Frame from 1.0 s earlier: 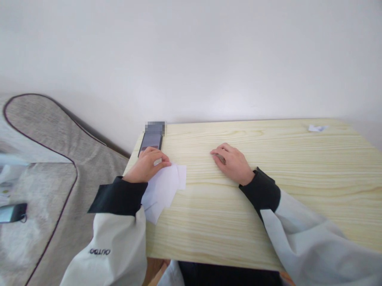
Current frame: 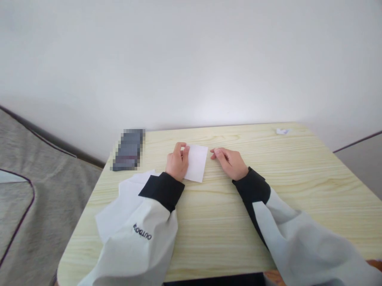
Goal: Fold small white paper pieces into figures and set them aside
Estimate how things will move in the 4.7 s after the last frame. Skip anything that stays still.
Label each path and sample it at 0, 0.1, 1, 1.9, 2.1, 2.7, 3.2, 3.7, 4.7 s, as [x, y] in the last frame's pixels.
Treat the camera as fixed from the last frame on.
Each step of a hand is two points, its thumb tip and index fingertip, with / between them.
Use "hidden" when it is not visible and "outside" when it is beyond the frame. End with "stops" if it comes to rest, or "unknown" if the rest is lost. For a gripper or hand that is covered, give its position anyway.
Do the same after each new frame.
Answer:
small white paper square: [196, 163] [195, 158] [207, 155] [204, 162] [204, 162] [203, 163] [203, 162] [203, 162] [204, 165]
left hand: [187, 147]/[187, 147] [185, 146]/[185, 146] [205, 157]/[203, 158] [204, 157]/[201, 156] [204, 155]/[202, 156] [203, 155]/[203, 157] [203, 156]/[203, 157] [203, 157]/[202, 156] [205, 161]/[203, 162]
right hand: [216, 151]/[211, 157] [209, 159]/[206, 160] [215, 156]/[215, 154] [212, 158]/[210, 159] [212, 159]/[209, 159] [212, 160]/[210, 159] [212, 160]/[210, 159] [212, 158]/[208, 158] [210, 162]/[210, 163]

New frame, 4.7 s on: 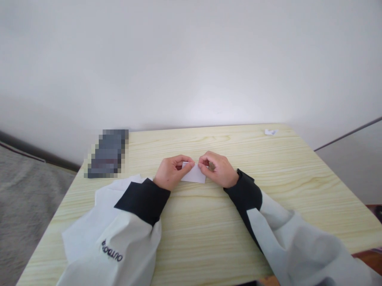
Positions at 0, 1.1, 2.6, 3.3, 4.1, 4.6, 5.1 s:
small white paper square: [193, 172] [202, 166] [198, 174] [201, 167] [199, 169] stops
left hand: [195, 164]/[193, 166] [188, 162]/[190, 162] [189, 167]/[194, 168] [197, 173]/[198, 164] stops
right hand: [200, 166]/[200, 167] [207, 159]/[206, 162] [202, 165]/[202, 169] [206, 161]/[205, 157] [207, 167]/[200, 167] [212, 167]/[201, 166] [212, 170]/[201, 168]

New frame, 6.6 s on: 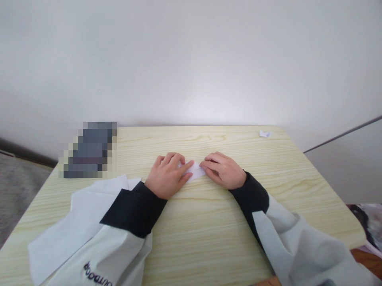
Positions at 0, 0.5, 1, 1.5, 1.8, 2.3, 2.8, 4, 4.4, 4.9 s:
small white paper square: [195, 171] [193, 170] [189, 172] [187, 177] [185, 172] [190, 180] [191, 181] [192, 183] [190, 184] [193, 180]
left hand: [189, 173]/[193, 163] [190, 174]/[190, 163] [188, 166]/[189, 162] [188, 167]/[187, 170] [184, 162]/[182, 166] [188, 168]/[188, 171] [189, 169]/[191, 172] [187, 171]/[187, 176] [190, 171]/[187, 178] [186, 171]/[190, 170]
right hand: [205, 168]/[200, 168] [203, 164]/[199, 161] [195, 165]/[195, 166] [193, 171]/[194, 173] [202, 169]/[204, 171] [195, 171]/[194, 173] [195, 172]/[196, 174] [199, 175]/[201, 180] [196, 175]/[200, 180] [199, 168]/[200, 174]

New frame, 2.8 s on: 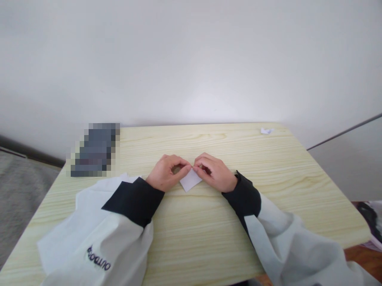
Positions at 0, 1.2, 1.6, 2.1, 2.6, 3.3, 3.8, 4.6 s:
small white paper square: [191, 179] [192, 180] [190, 181] [193, 178] [195, 171] [194, 159] stops
right hand: [195, 170]/[196, 172] [198, 172]/[201, 177] [196, 172]/[200, 177] [198, 166]/[200, 172] [201, 162]/[200, 162] [199, 165]/[198, 167] [200, 160]/[200, 162] [200, 160]/[201, 160]

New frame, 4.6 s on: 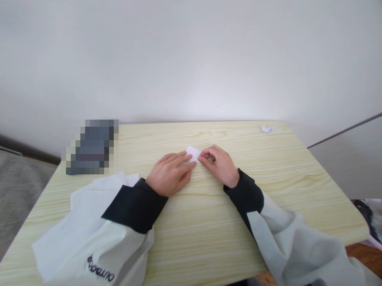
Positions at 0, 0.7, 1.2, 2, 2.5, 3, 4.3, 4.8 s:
right hand: [200, 158]/[201, 158] [201, 158]/[199, 155] [203, 161]/[199, 152] [210, 159]/[201, 149] [202, 160]/[200, 150] [204, 160]/[200, 148] [201, 161]/[198, 149] [211, 155]/[201, 147]

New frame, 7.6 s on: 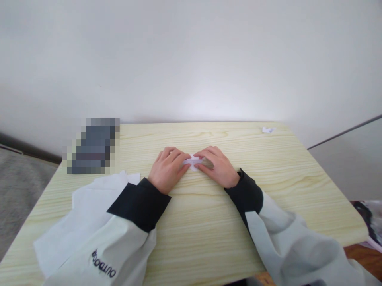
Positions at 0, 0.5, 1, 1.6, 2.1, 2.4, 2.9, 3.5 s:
right hand: [196, 166]/[194, 158] [197, 163]/[195, 163] [201, 157]/[198, 154] [197, 161]/[196, 152] [197, 163]/[198, 159] [196, 164]/[203, 167] [197, 165]/[195, 167] [203, 158]/[209, 166]

